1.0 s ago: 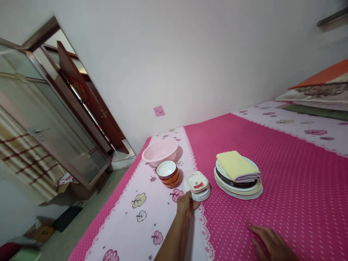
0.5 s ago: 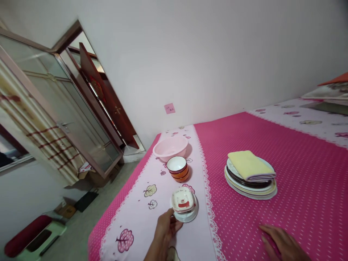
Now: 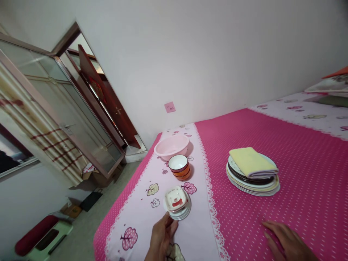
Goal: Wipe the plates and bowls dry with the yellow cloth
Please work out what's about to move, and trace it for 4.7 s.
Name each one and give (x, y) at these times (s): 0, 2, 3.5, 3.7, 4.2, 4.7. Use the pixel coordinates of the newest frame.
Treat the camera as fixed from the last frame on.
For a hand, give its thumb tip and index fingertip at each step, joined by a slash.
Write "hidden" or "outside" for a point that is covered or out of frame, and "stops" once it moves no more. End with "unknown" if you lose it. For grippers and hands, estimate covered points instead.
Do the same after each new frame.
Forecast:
stack of small white dishes: (177, 202) (163, 181) stops
stack of large plates: (253, 178) (253, 178) (251, 176) (252, 177) (255, 179) (255, 196)
yellow cloth: (252, 162) (252, 162) (251, 161) (252, 162) (253, 164) (253, 180)
white floral plate with dark rim: (253, 167) (253, 167) (250, 166) (251, 167) (254, 169) (253, 185)
left hand: (170, 214)/(169, 212) (160, 184)/(163, 185) (225, 161)/(231, 164) unknown
right hand: (268, 234)/(263, 226) (267, 233)/(262, 224) (267, 162)/(265, 162) (264, 165)/(263, 164) unknown

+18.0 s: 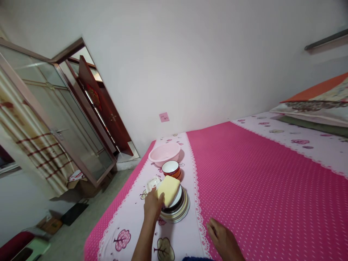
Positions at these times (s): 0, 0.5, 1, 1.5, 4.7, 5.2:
yellow cloth: (167, 190) (167, 191) (209, 232) (228, 232) hidden hidden
white floral plate with dark rim: (170, 194) (170, 194) (170, 194) (170, 194) (196, 180) (205, 184)
left hand: (161, 193)/(157, 189) (164, 189)/(163, 191) (202, 238)/(201, 228) (193, 236)/(194, 237) (180, 181)/(184, 174) (183, 183)/(191, 174)
right hand: (208, 225)/(211, 235) (207, 225)/(211, 235) (219, 218)/(210, 219) (227, 224)/(220, 226) unknown

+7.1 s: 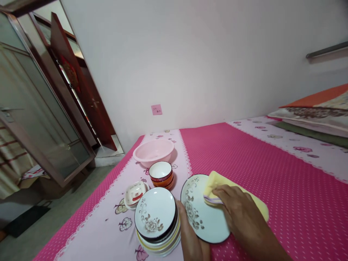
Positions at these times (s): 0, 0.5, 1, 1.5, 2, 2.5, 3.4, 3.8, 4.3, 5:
yellow cloth: (231, 194) (212, 219) (224, 192) (207, 227) (241, 195) (237, 190) (212, 203) (237, 203) (233, 198) (217, 245)
white floral plate with dark rim: (206, 208) (198, 202) (206, 209) (194, 203) (209, 212) (234, 239) (185, 201) (208, 200) (213, 228) (191, 204)
left hand: (181, 199)/(193, 188) (173, 203)/(191, 200) (181, 200)/(193, 190) (172, 202)/(190, 194) (187, 200)/(194, 194) (202, 209)/(211, 207) (169, 207)/(169, 200) (186, 198)/(179, 190) (185, 198)/(186, 196) (166, 203)/(162, 198)
right hand: (221, 199)/(210, 196) (200, 231)/(191, 233) (220, 201)/(205, 186) (214, 237)/(198, 226) (244, 187)/(240, 181) (239, 193)/(223, 176) (203, 194)/(201, 185) (224, 190)/(218, 180) (223, 201)/(212, 186) (204, 201)/(194, 195)

